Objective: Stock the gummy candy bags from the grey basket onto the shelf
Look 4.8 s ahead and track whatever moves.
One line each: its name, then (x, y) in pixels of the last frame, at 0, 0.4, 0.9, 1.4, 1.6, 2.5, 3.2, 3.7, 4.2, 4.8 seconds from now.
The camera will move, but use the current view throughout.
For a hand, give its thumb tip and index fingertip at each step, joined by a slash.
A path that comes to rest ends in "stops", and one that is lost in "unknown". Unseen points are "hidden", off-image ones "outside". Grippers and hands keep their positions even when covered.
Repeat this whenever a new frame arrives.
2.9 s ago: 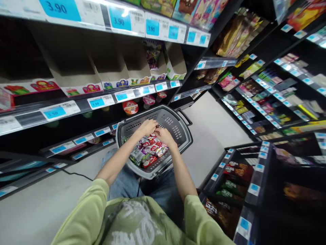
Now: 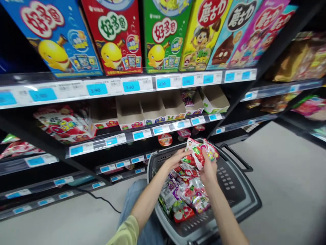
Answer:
red gummy candy bag: (194, 154) (186, 144) (188, 143) (193, 150) (194, 152) (173, 147) (175, 149) (174, 150) (174, 150) (172, 147)
red gummy candy bag: (207, 151) (216, 154) (213, 151) (223, 154) (221, 154) (217, 151) (217, 151) (216, 151) (211, 149) (206, 147)
left hand: (193, 153)/(195, 149) (185, 142)/(186, 142) (182, 139)/(187, 142) (189, 144)/(187, 143) (191, 146)/(188, 146) (182, 146)/(182, 146) (184, 148)/(186, 149) (185, 147)/(184, 150) (184, 147)/(184, 150) (179, 144)/(181, 144)
right hand: (202, 150)/(204, 150) (219, 151)/(221, 152) (224, 150)/(218, 148) (216, 157)/(214, 155) (216, 157)/(215, 156) (213, 155)/(213, 158) (212, 155)/(210, 155) (213, 154)/(210, 156) unknown

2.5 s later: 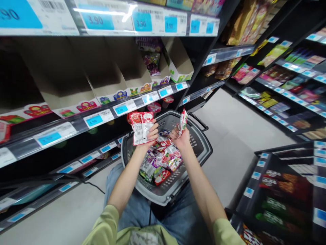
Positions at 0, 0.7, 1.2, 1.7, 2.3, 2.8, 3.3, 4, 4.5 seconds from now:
red gummy candy bag: (183, 121) (183, 121) (182, 122) (179, 121) (174, 119) (175, 119) (183, 126) (194, 134) (193, 136)

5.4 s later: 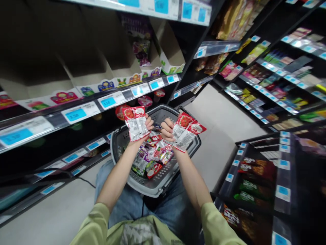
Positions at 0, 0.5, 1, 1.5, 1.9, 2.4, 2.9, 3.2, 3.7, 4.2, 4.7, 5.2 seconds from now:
red gummy candy bag: (135, 122) (137, 123) (143, 122) (155, 126) (158, 127) (155, 122) (158, 119) (163, 118) (166, 118) (157, 116) (136, 145) (129, 153)
red gummy candy bag: (186, 131) (187, 133) (184, 129) (160, 126) (161, 128) (157, 125) (158, 124) (160, 124) (162, 124) (157, 121) (136, 148) (129, 156)
right hand: (167, 120)/(168, 127) (169, 122)/(171, 130) (175, 118)/(175, 123) (167, 115)/(167, 126) (166, 115)/(166, 124) (153, 125)/(154, 121) (149, 129)/(156, 123) (152, 126)/(159, 120) (155, 124)/(161, 119) (148, 128)/(160, 119) (133, 152)/(136, 143) (129, 157)/(130, 142)

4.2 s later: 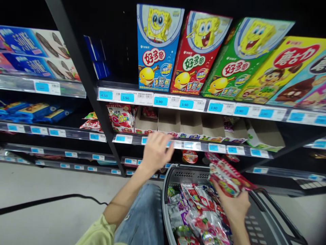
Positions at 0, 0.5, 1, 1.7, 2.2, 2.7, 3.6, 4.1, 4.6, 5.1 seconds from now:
red gummy candy bag: (229, 177) (193, 188) (186, 189) (148, 116) (150, 115) (152, 115) (150, 112) stops
red gummy candy bag: (227, 181) (193, 191) (185, 192) (149, 119) hidden hidden hidden hidden hidden hidden
left hand: (173, 144)/(173, 139) (187, 193)/(191, 181) (180, 192)/(186, 184) (145, 119)/(145, 112) unknown
right hand: (213, 181)/(229, 182) (187, 191)/(192, 185) (182, 192)/(190, 180) (183, 190)/(183, 189) (182, 194)/(181, 192) (182, 197)/(180, 193) (183, 199)/(182, 194) (184, 200)/(182, 194) stops

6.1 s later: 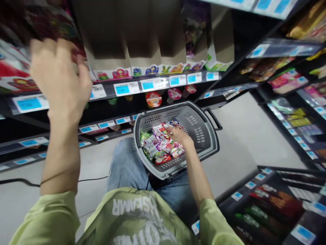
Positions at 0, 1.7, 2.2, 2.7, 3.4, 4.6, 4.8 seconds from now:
purple gummy candy bag: hidden (163, 145) (163, 130) (163, 112) (183, 112) (188, 112) (190, 113)
left hand: (87, 64)/(78, 55) (176, 128)/(174, 129) unknown
right hand: (168, 134)/(167, 130) (167, 131)/(168, 128) (173, 112)/(169, 115) (169, 114)/(168, 121) (189, 107)/(185, 117) (199, 109)/(187, 114) (202, 110)/(190, 110)

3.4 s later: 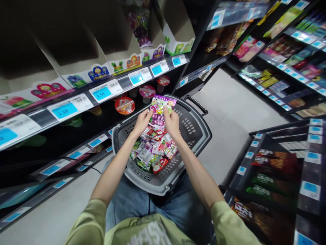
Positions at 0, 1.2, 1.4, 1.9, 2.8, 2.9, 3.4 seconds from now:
purple gummy candy bag: (160, 112) (166, 110) (169, 111) (161, 104) (161, 110) (161, 112) (174, 23)
left hand: (154, 110)/(154, 116) (156, 115)/(155, 104) (162, 126)/(168, 112) (154, 110)/(154, 104) (156, 120)/(156, 107) (157, 122)/(159, 109) (154, 124)/(159, 114)
right hand: (165, 106)/(165, 117) (176, 104)/(166, 112) (180, 104)/(168, 107) (165, 105)/(163, 106) (156, 114)/(166, 104) (155, 115)/(165, 104) (147, 31)/(184, 11)

